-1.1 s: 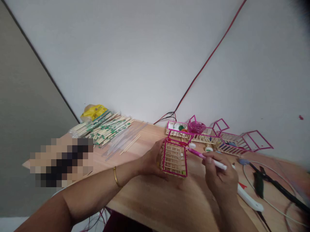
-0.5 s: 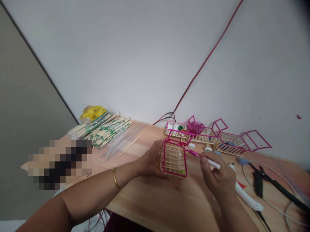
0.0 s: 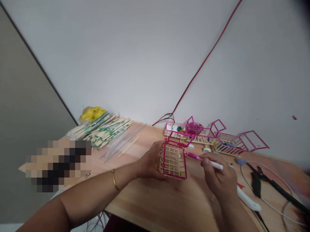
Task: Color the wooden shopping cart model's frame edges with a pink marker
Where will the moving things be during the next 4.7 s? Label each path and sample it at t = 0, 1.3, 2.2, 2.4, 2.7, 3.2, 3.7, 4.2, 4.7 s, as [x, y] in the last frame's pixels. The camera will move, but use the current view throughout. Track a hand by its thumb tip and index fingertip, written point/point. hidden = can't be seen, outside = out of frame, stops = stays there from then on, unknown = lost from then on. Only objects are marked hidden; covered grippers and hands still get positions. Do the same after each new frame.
pink and white marker: [203, 160] [190, 163] [188, 174] [187, 171] [185, 176] [186, 178] [191, 177] [203, 177] [206, 179]
left hand: [174, 186]/[175, 146] [168, 189]/[169, 142] [169, 188]/[170, 143] [170, 187]/[171, 143] [171, 185]/[172, 144] [170, 185]/[171, 142] [172, 185]/[174, 145] [172, 186]/[174, 146] [171, 182]/[172, 143]
right hand: [203, 158]/[199, 158] [189, 166]/[185, 160] [188, 174]/[184, 173] [186, 171]/[182, 169] [185, 177]/[182, 175] [187, 178]/[183, 177] [189, 176]/[185, 177] [198, 175]/[195, 175] [200, 177]/[197, 178]

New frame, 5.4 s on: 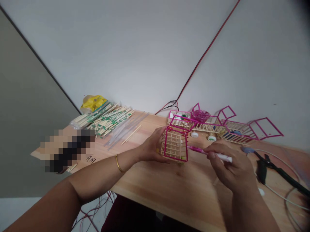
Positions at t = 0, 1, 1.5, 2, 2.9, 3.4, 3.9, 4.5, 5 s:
wooden shopping cart model with pink edges: [174, 144] [175, 148] [176, 149] [176, 150] stops
pink and white marker: [210, 153] [210, 147] [215, 148] [210, 152] [208, 148] [195, 151] [197, 150] [208, 149] [192, 153]
left hand: [172, 167]/[174, 128] [175, 173]/[179, 133] [174, 175]/[178, 133] [171, 174]/[175, 132] [171, 174]/[174, 132] [173, 176]/[175, 133] [173, 176]/[176, 135] [172, 176]/[174, 133] [172, 177]/[173, 133]
right hand: [210, 152]/[205, 153] [208, 146]/[204, 145] [213, 150]/[209, 147] [207, 153]/[203, 149] [204, 148]/[203, 146] [194, 152]/[190, 147] [195, 151]/[192, 146] [204, 149]/[202, 146] [189, 152]/[186, 148]

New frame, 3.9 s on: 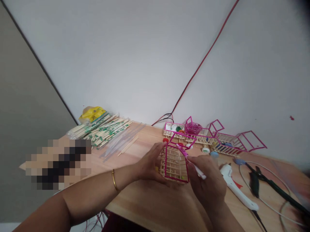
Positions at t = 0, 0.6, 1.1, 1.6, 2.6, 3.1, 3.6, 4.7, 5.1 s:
pink and white marker: [191, 162] [201, 161] [187, 164] [200, 163] [194, 163] [189, 165] [189, 168] [185, 178] [185, 176]
left hand: [170, 190]/[172, 147] [169, 189]/[170, 145] [169, 191]/[170, 145] [169, 191]/[170, 146] [168, 189]/[169, 145] stops
right hand: [189, 163]/[186, 158] [198, 161]/[196, 158] [184, 164]/[181, 160] [197, 163]/[195, 160] [191, 162]/[189, 160] [189, 167]/[185, 162] [188, 169]/[185, 166] [185, 177]/[181, 176] [185, 175]/[181, 175]

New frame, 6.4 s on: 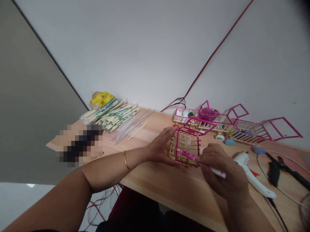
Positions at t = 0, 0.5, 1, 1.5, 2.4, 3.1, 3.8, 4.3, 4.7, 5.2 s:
wooden shopping cart model with pink edges: [186, 148] [186, 148] [186, 149] [187, 149] [188, 154] [187, 153] [186, 151] stops
pink and white marker: [201, 162] [202, 163] [202, 162] [203, 162] [207, 151] [204, 154] [204, 157] [212, 156] [204, 149] [205, 149]
left hand: [176, 172]/[179, 127] [176, 172]/[179, 127] [176, 173]/[180, 128] [176, 174]/[180, 129] [174, 178]/[181, 132] [175, 177]/[182, 131] [177, 175]/[183, 131] [177, 172]/[180, 128] [176, 176]/[183, 130] [177, 175]/[182, 130]
right hand: [201, 162]/[195, 163] [201, 163]/[197, 162] [201, 163]/[197, 162] [203, 162]/[198, 162] [204, 153]/[201, 147] [202, 157]/[199, 152] [202, 158]/[199, 156] [210, 156]/[205, 153] [202, 151]/[199, 145] [202, 150]/[200, 145]

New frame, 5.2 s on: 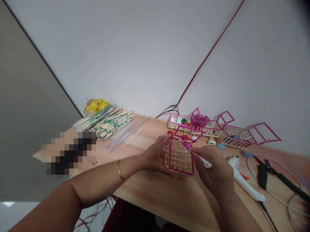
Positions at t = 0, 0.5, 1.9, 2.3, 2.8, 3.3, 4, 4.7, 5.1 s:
wooden shopping cart model with pink edges: [179, 155] [178, 152] [176, 149] [176, 149] [175, 147] [174, 145] [177, 151] stops
pink and white marker: [196, 155] [206, 153] [209, 157] [210, 162] [210, 163] [212, 166] [207, 152] [207, 152] [211, 151]
left hand: [172, 182]/[175, 137] [173, 177]/[175, 135] [173, 173]/[175, 134] [172, 172]/[173, 134] [172, 169]/[172, 132] [171, 167]/[171, 130] [172, 175]/[174, 133] stops
right hand: [194, 156]/[191, 151] [204, 152]/[201, 151] [210, 156]/[206, 158] [210, 158]/[207, 162] [209, 159]/[206, 163] [211, 162]/[207, 165] [205, 152]/[202, 150] [205, 151]/[202, 150] [209, 153]/[206, 149]

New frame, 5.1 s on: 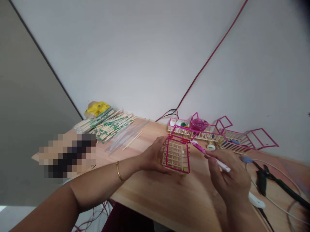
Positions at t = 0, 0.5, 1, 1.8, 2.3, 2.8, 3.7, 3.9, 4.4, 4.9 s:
wooden shopping cart model with pink edges: [176, 155] [176, 155] [176, 154] [173, 145] [171, 142] [171, 141] [169, 139] [170, 140] [176, 154] [176, 154]
pink and white marker: [211, 156] [211, 156] [208, 159] [210, 167] [195, 170] [197, 169] [186, 171] [190, 170] [211, 158] [213, 160]
left hand: [173, 178]/[175, 138] [173, 178]/[174, 138] [177, 180]/[180, 143] [173, 167]/[168, 131] [173, 163]/[165, 129] [173, 163]/[163, 127] [174, 160]/[161, 126] [174, 161]/[160, 126] [172, 174]/[169, 135] [172, 175]/[170, 135]
right hand: [209, 157]/[206, 153] [210, 157]/[206, 155] [206, 156]/[203, 158] [208, 165]/[204, 165] [194, 169]/[191, 168] [195, 167]/[192, 167] [186, 172]/[181, 170] [189, 169]/[185, 169] [211, 158]/[206, 155] [212, 159]/[208, 158]

